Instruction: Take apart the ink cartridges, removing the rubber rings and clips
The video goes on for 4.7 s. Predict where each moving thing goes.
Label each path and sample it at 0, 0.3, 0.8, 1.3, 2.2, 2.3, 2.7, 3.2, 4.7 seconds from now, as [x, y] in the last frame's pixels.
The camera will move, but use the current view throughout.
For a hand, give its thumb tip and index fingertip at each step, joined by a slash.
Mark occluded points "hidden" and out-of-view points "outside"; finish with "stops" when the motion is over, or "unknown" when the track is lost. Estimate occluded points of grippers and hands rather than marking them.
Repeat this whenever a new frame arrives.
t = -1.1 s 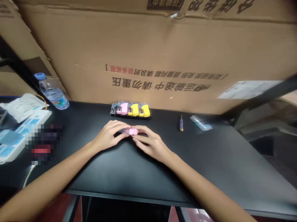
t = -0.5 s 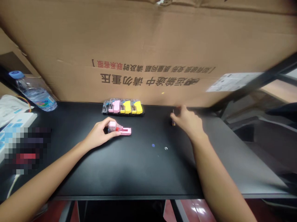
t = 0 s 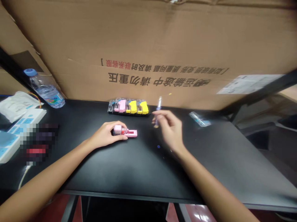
purple-handled screwdriver: [158, 113] [137, 127] [145, 126] [144, 127] [144, 130] [145, 129] [144, 131] [143, 131] [138, 136]
clear ink cartridge with pink cap: [118, 129] [120, 129] [117, 131] [117, 130] [118, 131] [117, 131] [117, 129] [118, 129] [108, 118]
pink cartridge clip: [131, 133] [130, 134] [131, 134] [130, 136] [131, 138] [131, 138] [131, 135] [131, 135] [121, 119]
left hand: [127, 137]/[126, 130] [127, 139]/[126, 131] [128, 140]/[127, 130] [127, 141]/[127, 129] [127, 143]/[128, 132] [127, 142]/[128, 132] [127, 139]/[127, 129] [127, 139]/[127, 129] [121, 122]/[116, 117]
right hand: [159, 114]/[153, 114] [136, 129]/[132, 131] [140, 130]/[137, 123] [141, 127]/[137, 133] [137, 130]/[137, 130] [139, 128]/[139, 129] [139, 130]/[134, 132] [138, 130]/[135, 135] [133, 136]/[131, 136]

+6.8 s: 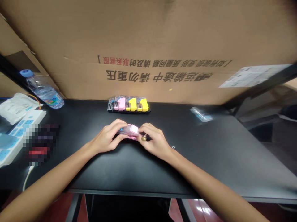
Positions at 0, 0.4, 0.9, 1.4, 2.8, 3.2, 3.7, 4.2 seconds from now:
purple-handled screwdriver: [144, 137] [144, 139] [161, 119] [174, 110] [162, 115] [129, 116] [122, 114] [132, 120]
clear ink cartridge with pink cap: [129, 130] [129, 133] [110, 112] [97, 112] [80, 107] stops
pink cartridge clip: [135, 138] [136, 139] [151, 117] [163, 114] [158, 105] stops
left hand: [126, 135]/[130, 128] [125, 136]/[130, 129] [111, 116]/[109, 106] [98, 110]/[93, 110] [116, 124]/[117, 109] [115, 124]/[112, 109] [115, 124]/[113, 110] [114, 120]/[111, 109]
right hand: [137, 133]/[135, 136] [136, 134]/[136, 137] [154, 116]/[154, 118] [168, 109]/[169, 114] [161, 114]/[160, 105] [127, 114]/[124, 105] [122, 111]/[119, 102] [128, 112]/[123, 105]

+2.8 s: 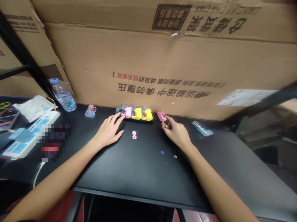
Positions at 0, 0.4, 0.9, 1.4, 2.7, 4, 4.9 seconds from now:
purple-handled screwdriver: [166, 126] [135, 124] [128, 121] [138, 127] [159, 132] [153, 135] [154, 143]
clear ink cartridge with pink cap: [125, 110] [125, 110] [125, 110] [124, 113] [127, 134] [125, 135] [125, 137]
pink cartridge clip: [128, 113] [128, 113] [128, 113] [131, 117] [138, 137] [138, 142] [138, 144]
left hand: [122, 130]/[125, 116] [122, 130]/[120, 116] [121, 130]/[120, 117] [122, 125]/[119, 115] [130, 139]/[128, 132] [134, 145]/[136, 134] [134, 147]/[135, 138]
right hand: [164, 124]/[163, 116] [133, 121]/[131, 113] [128, 118]/[127, 110] [135, 120]/[131, 112] [154, 132]/[146, 127] [144, 130]/[139, 134] [145, 142]/[140, 147]

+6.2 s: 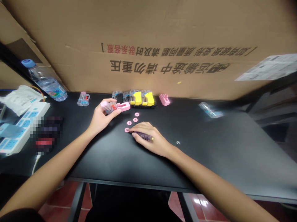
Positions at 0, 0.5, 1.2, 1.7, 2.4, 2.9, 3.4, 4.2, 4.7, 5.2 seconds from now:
purple-handled screwdriver: [142, 135] [156, 126] [152, 132] [150, 136] [192, 104] [187, 104] [159, 112] [165, 113] [152, 134] [148, 135]
clear ink cartridge with pink cap: [107, 107] [114, 107] [130, 115] [132, 122] [95, 99] [98, 104] [93, 99] [88, 99] stops
pink cartridge clip: [123, 107] [128, 109] [136, 130] [136, 133] [184, 102] [172, 101] stops
ink cartridge with yellow cap and clip: [148, 98] [148, 98] [148, 98] [148, 98] [148, 98] [148, 98] [148, 98] [157, 94] [134, 122] [129, 125]
pink rubber ring: [127, 130] [132, 120] stops
left hand: [121, 110]/[116, 102] [124, 114]/[120, 104] [130, 124]/[131, 118] [128, 127]/[131, 119] [99, 102]/[95, 91] [102, 104]/[102, 101] [104, 109]/[101, 100] [103, 106]/[98, 90] [130, 124]/[133, 119] [131, 131]/[127, 124]
right hand: [134, 134]/[127, 132] [145, 121]/[138, 120] [139, 126]/[136, 123] [140, 127]/[140, 132] [188, 102]/[185, 102] [182, 99]/[177, 100] [148, 116]/[147, 108] [156, 112]/[155, 102] [143, 127]/[136, 129] [138, 130]/[136, 123]

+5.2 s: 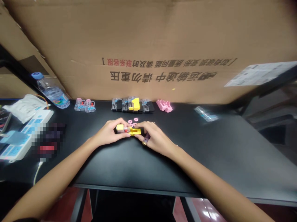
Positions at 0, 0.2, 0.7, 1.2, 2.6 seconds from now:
purple-handled screwdriver: [147, 139] [152, 133] [156, 125] [152, 128] [150, 126]
right hand: [137, 135]/[135, 128] [145, 133]/[138, 124] [153, 118]/[141, 127] [140, 128]/[140, 130] [140, 122]/[139, 131]

